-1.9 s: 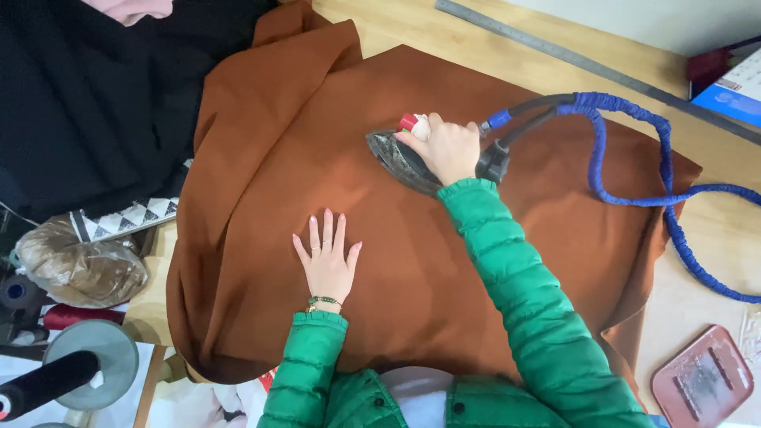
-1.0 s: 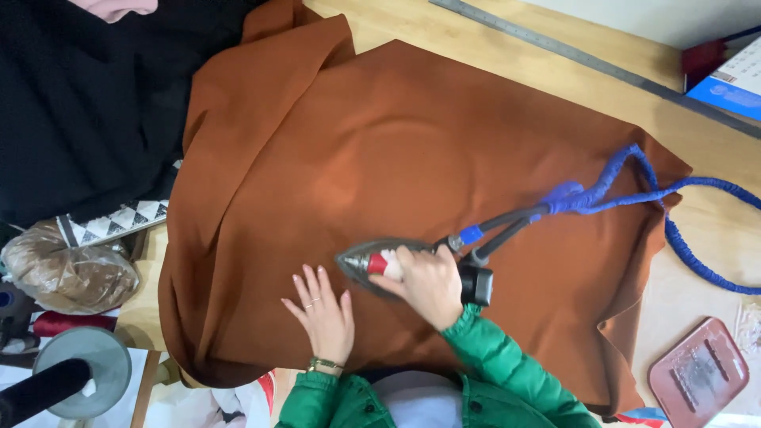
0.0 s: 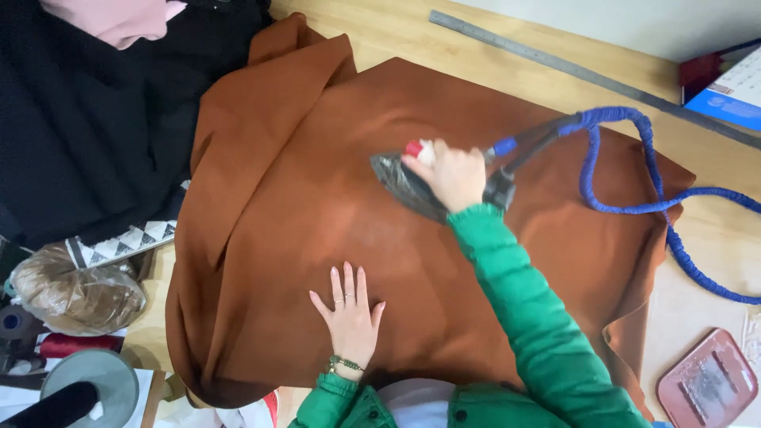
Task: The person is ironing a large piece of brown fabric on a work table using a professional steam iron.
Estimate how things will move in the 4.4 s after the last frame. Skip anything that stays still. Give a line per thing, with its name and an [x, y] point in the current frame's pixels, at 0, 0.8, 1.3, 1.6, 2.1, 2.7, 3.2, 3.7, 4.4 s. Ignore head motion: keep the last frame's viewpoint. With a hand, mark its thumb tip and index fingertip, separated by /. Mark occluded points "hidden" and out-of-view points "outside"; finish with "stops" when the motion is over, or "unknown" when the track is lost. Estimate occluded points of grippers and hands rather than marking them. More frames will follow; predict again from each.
steam iron with red handle and blue hose: [436, 182] [498, 220] [473, 122] [473, 137] [488, 287] [561, 215] [564, 210] [564, 210] [566, 231]
left hand: [382, 300]/[361, 267] [397, 296]/[379, 255] [389, 298]/[366, 255] [388, 298]/[367, 255] [390, 304]/[371, 262] [424, 355]/[422, 307] [486, 387]/[502, 335] [551, 411]/[569, 388] [536, 407]/[545, 381]
right hand: [404, 162]/[437, 155] [469, 202]/[499, 198] [447, 92]/[481, 100] [446, 109]/[478, 110] [452, 287]/[489, 276] [537, 191]/[571, 192] [574, 281]/[595, 255] [671, 301]/[686, 281] [537, 217]/[557, 204]

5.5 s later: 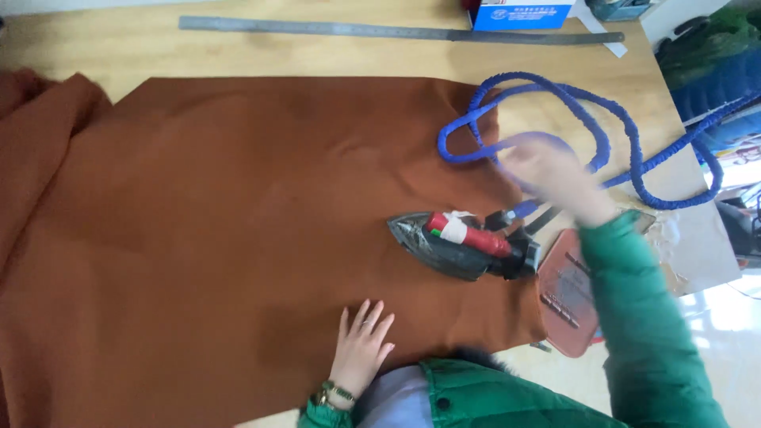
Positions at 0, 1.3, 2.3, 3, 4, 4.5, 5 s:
steam iron with red handle and blue hose: [461, 245] [461, 245] [465, 238] [504, 222] [487, 116] [489, 132] [493, 104]
left hand: [392, 345]/[392, 317] [381, 314]/[374, 287] [389, 344]/[387, 311] [398, 363]/[397, 327] [404, 337]/[403, 306] [409, 332]/[401, 298] [411, 328]/[402, 291]
right hand: [511, 164]/[500, 141] [485, 119]/[464, 112] [444, 219]/[469, 214] [477, 219]/[505, 203] [460, 84]/[490, 88] [461, 120]/[487, 108] [465, 82]/[490, 72]

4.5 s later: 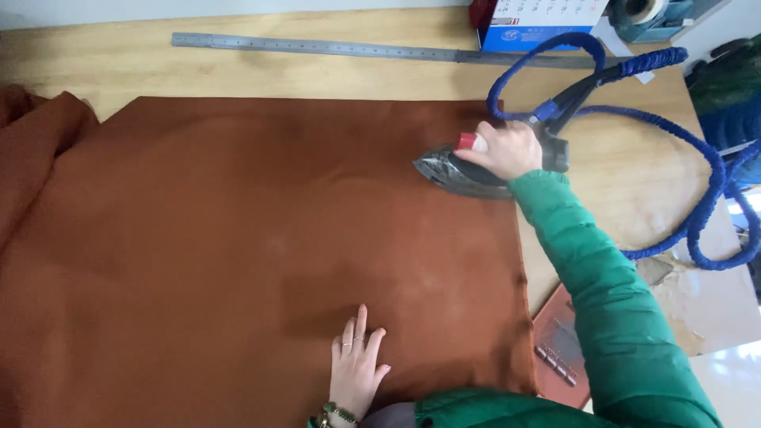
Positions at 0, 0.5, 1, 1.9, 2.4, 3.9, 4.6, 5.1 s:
steam iron with red handle and blue hose: [487, 164] [494, 133] [471, 244] [402, 146] [409, 124] [364, 199] [342, 317] [266, 304]
left hand: [388, 370]/[382, 335] [391, 366]/[383, 328] [394, 366]/[385, 320] [394, 373]/[387, 322] [394, 376]/[385, 323] [383, 411]/[373, 367] [256, 369]/[234, 336] [181, 321]/[148, 311]
right hand: [458, 150]/[487, 137] [466, 108]/[495, 97] [440, 248]/[466, 231] [360, 126]/[392, 111] [366, 109]/[398, 95] [313, 198]/[348, 180] [278, 349]/[308, 325] [182, 334]/[218, 306]

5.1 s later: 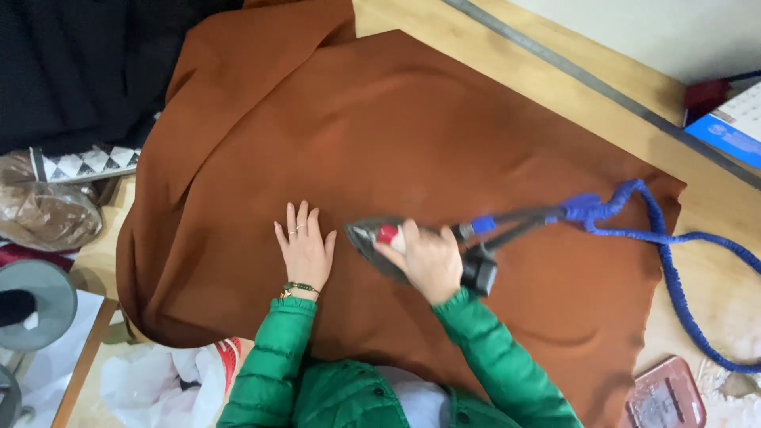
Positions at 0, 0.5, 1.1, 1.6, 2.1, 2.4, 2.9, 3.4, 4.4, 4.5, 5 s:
steam iron with red handle and blue hose: [416, 253] [411, 165] [379, 263] [400, 189] [437, 190] [458, 255] [526, 173] [542, 129] [490, 239] [480, 221] [455, 104]
left hand: [334, 233]/[317, 211] [323, 238]/[310, 223] [292, 239]/[290, 221] [337, 241]/[319, 219] [378, 239]/[352, 207] [381, 237]/[359, 203] [386, 236]/[362, 201] [382, 236]/[361, 203] [396, 245]/[378, 208] [395, 245]/[377, 207] [381, 240]/[359, 207]
right hand: [376, 247]/[410, 238] [373, 141]/[410, 138] [333, 270]/[368, 248] [361, 173]/[395, 166] [401, 168]/[436, 160] [421, 248]/[456, 244] [501, 144]/[536, 150] [524, 94]/[559, 103] [455, 236]/[484, 225] [444, 214]/[474, 203] [423, 72]/[461, 73]

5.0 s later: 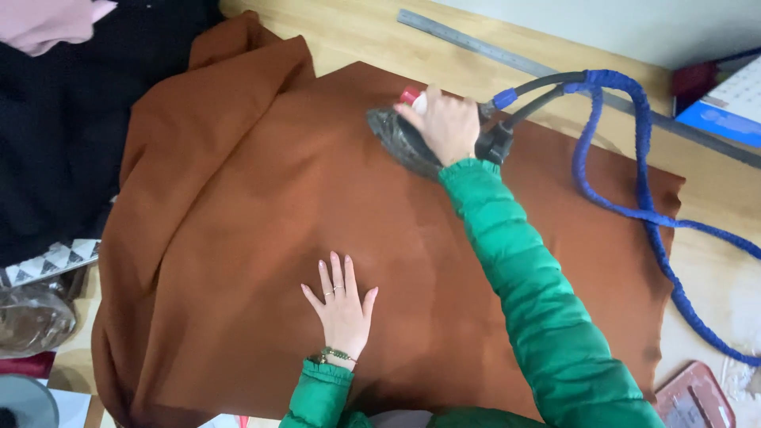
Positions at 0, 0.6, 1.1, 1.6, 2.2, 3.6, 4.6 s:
steam iron with red handle and blue hose: [433, 138] [445, 112] [442, 163] [426, 165] [502, 154] [601, 289] [619, 260]
right hand: [394, 110]/[434, 105] [408, 80]/[449, 84] [404, 139]/[441, 129] [385, 145]/[424, 139] [471, 119]/[508, 122] [575, 265]/[613, 263] [589, 244]/[620, 230]

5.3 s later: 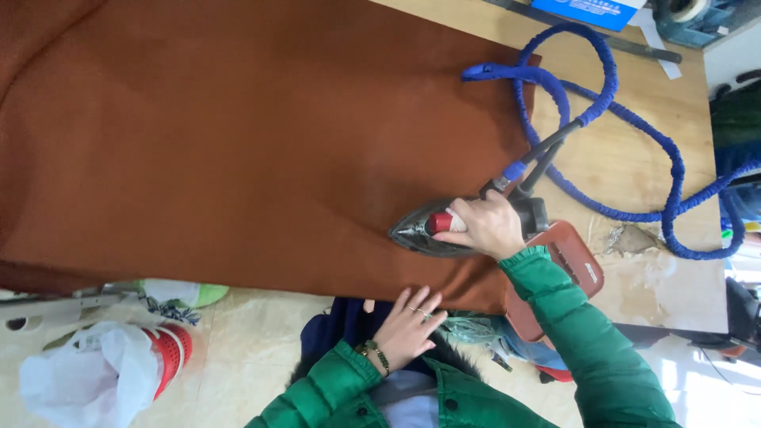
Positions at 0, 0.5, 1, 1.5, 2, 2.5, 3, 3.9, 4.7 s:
steam iron with red handle and blue hose: [466, 226] [445, 189] [429, 255] [377, 193] [375, 191] [360, 156] [347, 204] [400, 235] [481, 207]
left hand: [433, 345]/[444, 312] [407, 352]/[409, 309] [417, 322]/[404, 292] [416, 317]/[403, 291] [415, 316]/[402, 292] [412, 319]/[403, 295] [410, 324]/[403, 297] [407, 330]/[402, 300] [409, 313]/[398, 287]
right hand: [434, 234]/[465, 217] [410, 173]/[443, 162] [394, 272]/[424, 244] [333, 194]/[362, 172] [334, 192]/[363, 171] [318, 154]/[348, 131] [307, 208]/[334, 182] [367, 243]/[386, 216] [452, 215]/[470, 187]

